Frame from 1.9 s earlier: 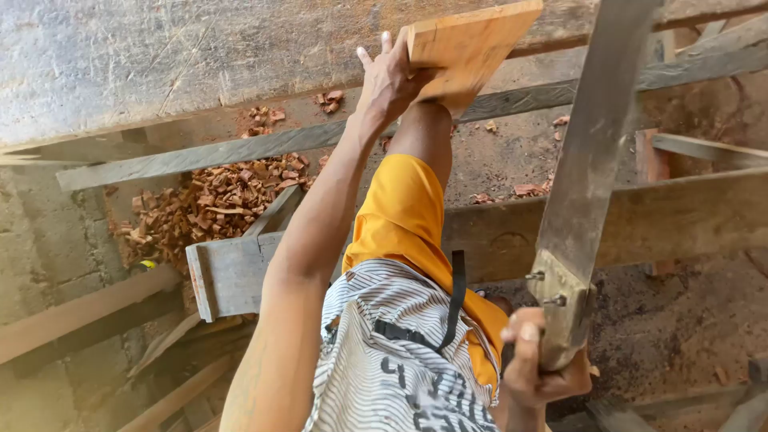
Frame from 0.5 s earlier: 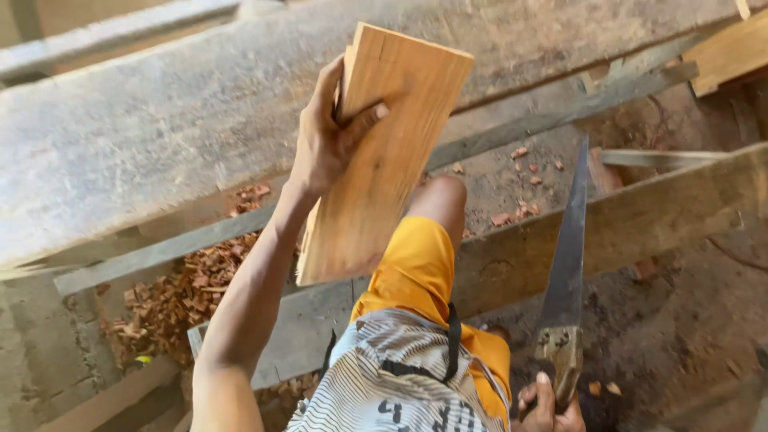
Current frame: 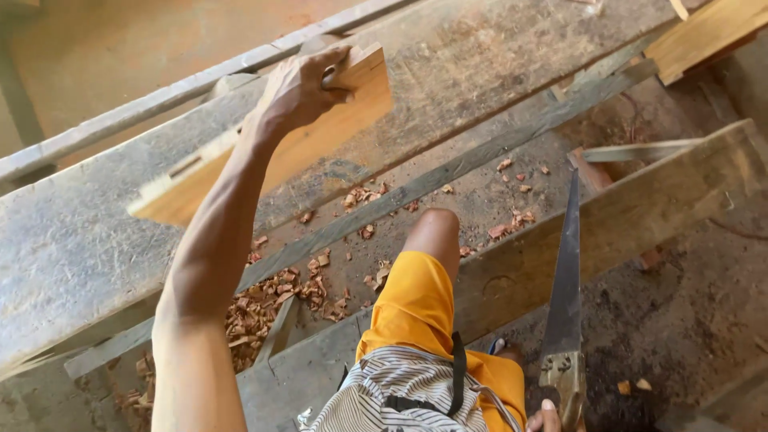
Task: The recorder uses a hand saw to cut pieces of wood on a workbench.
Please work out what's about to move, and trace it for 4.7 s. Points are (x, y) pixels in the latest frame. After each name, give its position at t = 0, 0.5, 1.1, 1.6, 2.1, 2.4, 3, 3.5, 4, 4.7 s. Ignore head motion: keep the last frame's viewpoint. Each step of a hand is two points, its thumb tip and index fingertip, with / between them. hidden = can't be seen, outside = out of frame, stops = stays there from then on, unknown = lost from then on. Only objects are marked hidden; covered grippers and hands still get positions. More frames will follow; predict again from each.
light wooden board with mortise slots: (270, 144) (280, 138) (276, 173) (272, 178) (273, 246) (276, 240) (322, 219) (323, 218) (369, 193) (470, 102)
hand saw with wooden handle: (577, 346) (589, 326) (628, 303) (626, 266) (667, 202) (661, 202) (710, 205) (708, 194) (697, 198) outside
left hand: (353, 97)/(345, 50) (372, 110)/(360, 85) (343, 163)/(339, 126) (330, 178)/(333, 135) (358, 218)/(336, 216) (370, 214)/(348, 199) (401, 193)/(361, 160) (402, 192)/(363, 159) (451, 157)/(421, 135) (542, 53)/(538, 35)

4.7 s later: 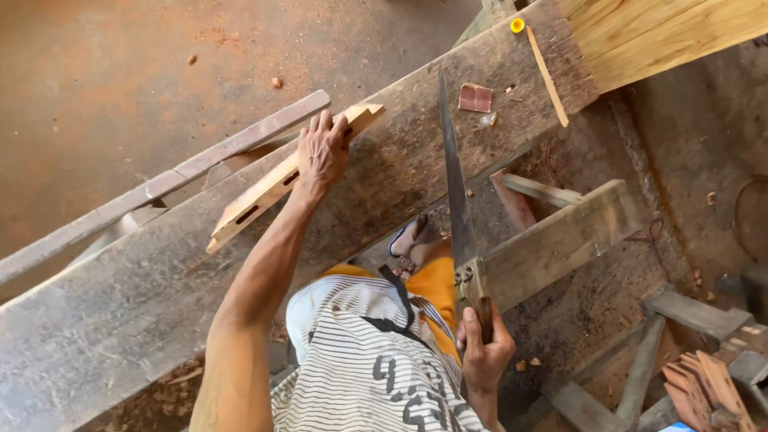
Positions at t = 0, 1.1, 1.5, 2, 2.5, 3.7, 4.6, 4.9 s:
light wooden board with mortise slots: (290, 176) (350, 142) (352, 150) stops
hand saw with wooden handle: (462, 222) (509, 95) (476, 52) (440, 61) (434, 68) (451, 108) (470, 92) (433, 61)
left hand: (348, 137)/(342, 125) (391, 80)/(384, 84) (400, 79)/(395, 96) (406, 78)/(398, 102) stops
right hand: (471, 313)/(466, 310) (550, 180)/(553, 157) (516, 126)/(522, 96) (471, 109)/(473, 100) (465, 110)/(466, 102) (496, 155)/(493, 142) (515, 143)/(506, 141) (465, 99)/(464, 91)

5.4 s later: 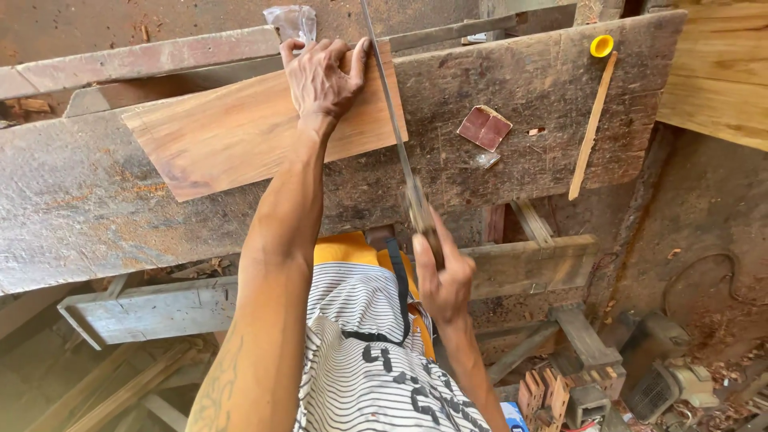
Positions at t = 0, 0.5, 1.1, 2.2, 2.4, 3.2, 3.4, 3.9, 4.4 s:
hand saw with wooden handle: (400, 139) (407, 174) (404, 166) (391, 120) (420, 228) (412, 198) (382, 104) (390, 135) (400, 199)
left hand: (364, 42)/(347, 69) (363, 44)/(345, 70) (365, 48)/(347, 73) (357, 46)/(348, 75) (358, 46)/(348, 78) (357, 48)/(346, 71) (352, 46)/(343, 71) (355, 51)/(347, 74) (351, 57)/(344, 76)
right hand: (421, 238)/(432, 205) (436, 285)/(446, 252) (426, 268)/(439, 234) (411, 217)/(423, 187) (442, 345)/(460, 312) (436, 303)/(446, 273) (403, 196)/(415, 165) (410, 223)/(422, 195) (422, 310)/(437, 280)

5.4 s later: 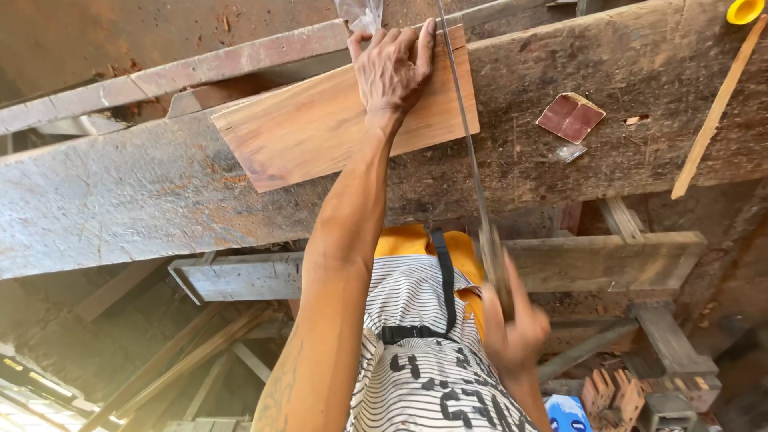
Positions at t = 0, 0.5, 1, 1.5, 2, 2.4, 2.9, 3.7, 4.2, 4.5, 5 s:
light wooden board with mortise slots: (349, 110) (347, 113) (347, 109) (351, 109) (351, 111) (352, 106) (343, 107) (344, 101) (346, 101) (355, 99) (359, 98)
hand saw with wooden handle: (475, 174) (464, 100) (457, 78) (463, 137) (481, 207) (477, 189) (458, 54) (458, 73) (455, 83) (471, 155) (465, 118)
right hand: (490, 286)/(509, 253) (475, 193)/(489, 160) (470, 178)/(486, 146) (472, 237)/(492, 205) (500, 325)/(519, 294) (491, 306)/(511, 270) (467, 157)/(488, 118) (466, 178)/(487, 139) (465, 197)/(488, 157) (488, 296)/(519, 250) (470, 253)/(506, 206)

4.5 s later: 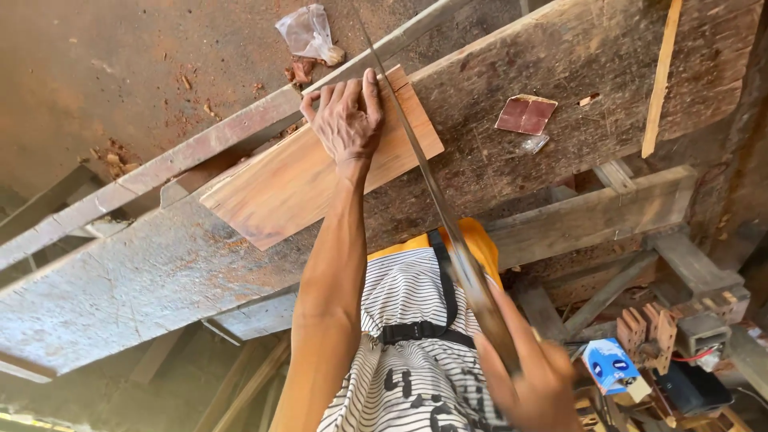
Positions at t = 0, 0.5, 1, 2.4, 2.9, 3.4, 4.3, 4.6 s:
light wooden board with mortise slots: (324, 160) (327, 157) (327, 158) (334, 157) (329, 160) (334, 168) (363, 191) (354, 185)
hand saw with wooden handle: (438, 202) (424, 172) (421, 171) (434, 196) (450, 207) (533, 200) (555, 255) (549, 270)
left hand: (368, 73)/(364, 96) (368, 74)/(363, 98) (364, 78)/(360, 100) (367, 78)/(363, 101) (364, 78)/(363, 101) (401, 110)/(365, 101) (434, 171)/(415, 114) (434, 162)/(413, 103)
right hand: (481, 330)/(500, 283) (456, 294)/(478, 246) (457, 286)/(476, 240) (472, 318)/(490, 273) (499, 342)/(519, 301) (548, 310)/(565, 282) (599, 339)/(602, 302) (591, 348)/(592, 311)

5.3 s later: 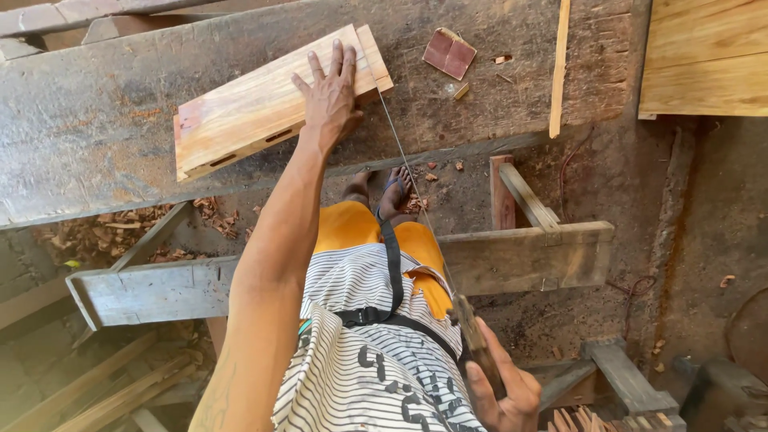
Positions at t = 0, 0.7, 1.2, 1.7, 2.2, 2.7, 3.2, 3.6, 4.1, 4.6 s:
light wooden board with mortise slots: (278, 104) (282, 109) (284, 103) (287, 101) (284, 99) (288, 95) (285, 100) (248, 54) (247, 40) (252, 38)
hand saw with wooden handle: (436, 242) (412, 181) (421, 180) (424, 209) (435, 227) (446, 217) (393, 105) (366, 22) outside (397, 82)
left hand: (361, 114)/(348, 43) (343, 91)/(350, 50) (354, 118)/(352, 46) (355, 113)/(348, 43) (348, 112)/(343, 43) (355, 109)/(347, 38) (348, 106)/(342, 41) (328, 13)/outside (338, 6)/outside (344, 9)/outside
right hand: (476, 360)/(487, 322) (446, 283)/(457, 250) (444, 278)/(459, 243) (449, 320)/(464, 282) (466, 340)/(483, 300) (475, 325)/(493, 283) (413, 189)/(428, 153) (389, 116)/(404, 75) (373, 65)/(391, 21) (428, 183)/(440, 145)

